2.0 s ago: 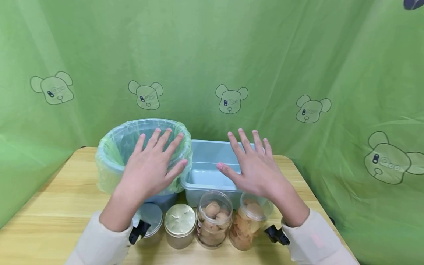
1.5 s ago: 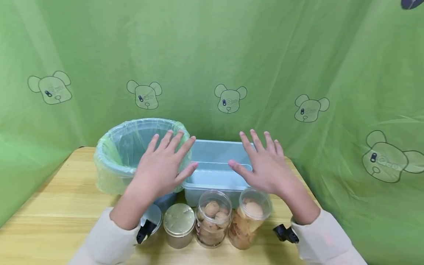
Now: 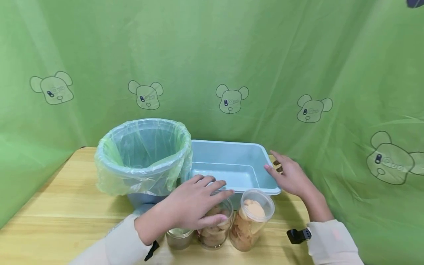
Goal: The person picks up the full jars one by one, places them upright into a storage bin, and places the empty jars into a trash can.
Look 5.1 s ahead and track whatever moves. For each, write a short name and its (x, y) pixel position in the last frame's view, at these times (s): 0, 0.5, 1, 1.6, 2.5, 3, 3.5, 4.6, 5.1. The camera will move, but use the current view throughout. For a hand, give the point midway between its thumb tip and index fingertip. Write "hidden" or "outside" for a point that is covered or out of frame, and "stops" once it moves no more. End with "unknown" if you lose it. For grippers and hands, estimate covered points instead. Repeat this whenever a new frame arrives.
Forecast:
clear jar of round brown snacks: (214, 227) (214, 227) (214, 227) (216, 224) (216, 228) (217, 227) (219, 229) (218, 205) (220, 170)
left hand: (241, 202) (240, 208) (238, 211) (240, 212) (237, 214) (236, 215) (238, 217) (240, 188) (241, 159)

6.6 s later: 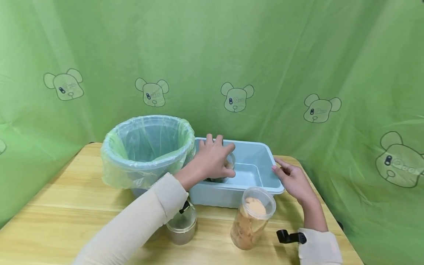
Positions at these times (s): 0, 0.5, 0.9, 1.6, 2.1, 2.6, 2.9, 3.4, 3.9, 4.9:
left hand: (242, 161) (241, 165) (239, 165) (242, 165) (250, 171) (260, 175) (268, 180) (277, 193) (285, 204) (283, 210)

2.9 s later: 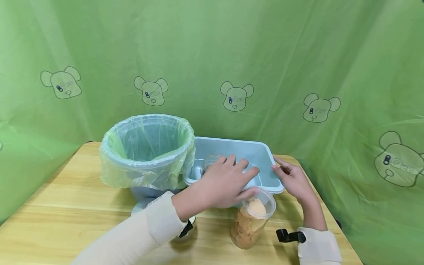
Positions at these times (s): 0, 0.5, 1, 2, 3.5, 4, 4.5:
tall clear jar of orange chips: (252, 219) (252, 219) (252, 219) (252, 225) (264, 211) (266, 196) (271, 177)
left hand: (268, 179) (277, 193) (285, 203) (283, 210) (297, 191) (300, 172) (308, 152)

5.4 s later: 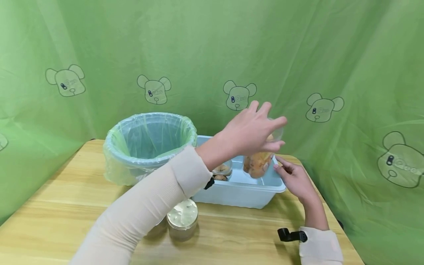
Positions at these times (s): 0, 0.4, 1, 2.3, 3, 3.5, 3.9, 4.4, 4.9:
tall clear jar of orange chips: (261, 153) (256, 158) (251, 167) (248, 171) stops
left hand: (293, 132) (286, 139) (280, 152) (275, 162) (275, 163) (275, 161) (271, 150) (254, 141) (211, 131)

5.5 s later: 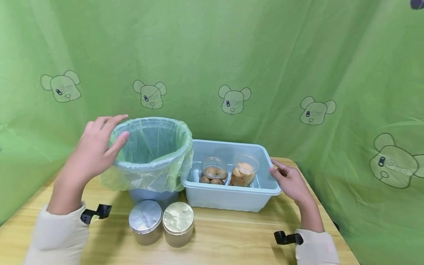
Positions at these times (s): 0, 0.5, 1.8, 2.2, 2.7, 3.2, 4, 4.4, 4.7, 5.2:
left hand: (140, 125) (118, 133) (120, 139) stops
right hand: (280, 162) (280, 162) (287, 160) (288, 154) (263, 150) (229, 166) (194, 205) (184, 219) (179, 226) (179, 228)

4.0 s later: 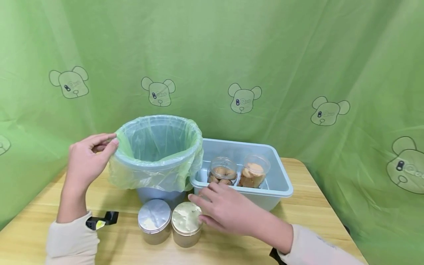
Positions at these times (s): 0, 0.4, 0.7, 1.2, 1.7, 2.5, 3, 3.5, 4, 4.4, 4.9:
empty jar with gold lid: (187, 225) (187, 225) (187, 225) (185, 227) (186, 227) (193, 227) (195, 222) (192, 212) (183, 198) (174, 175) (169, 144)
right hand: (204, 206) (194, 220) (189, 227) (188, 229) (192, 233) (199, 232) (199, 225) (194, 213) (184, 200) (176, 176) (166, 142)

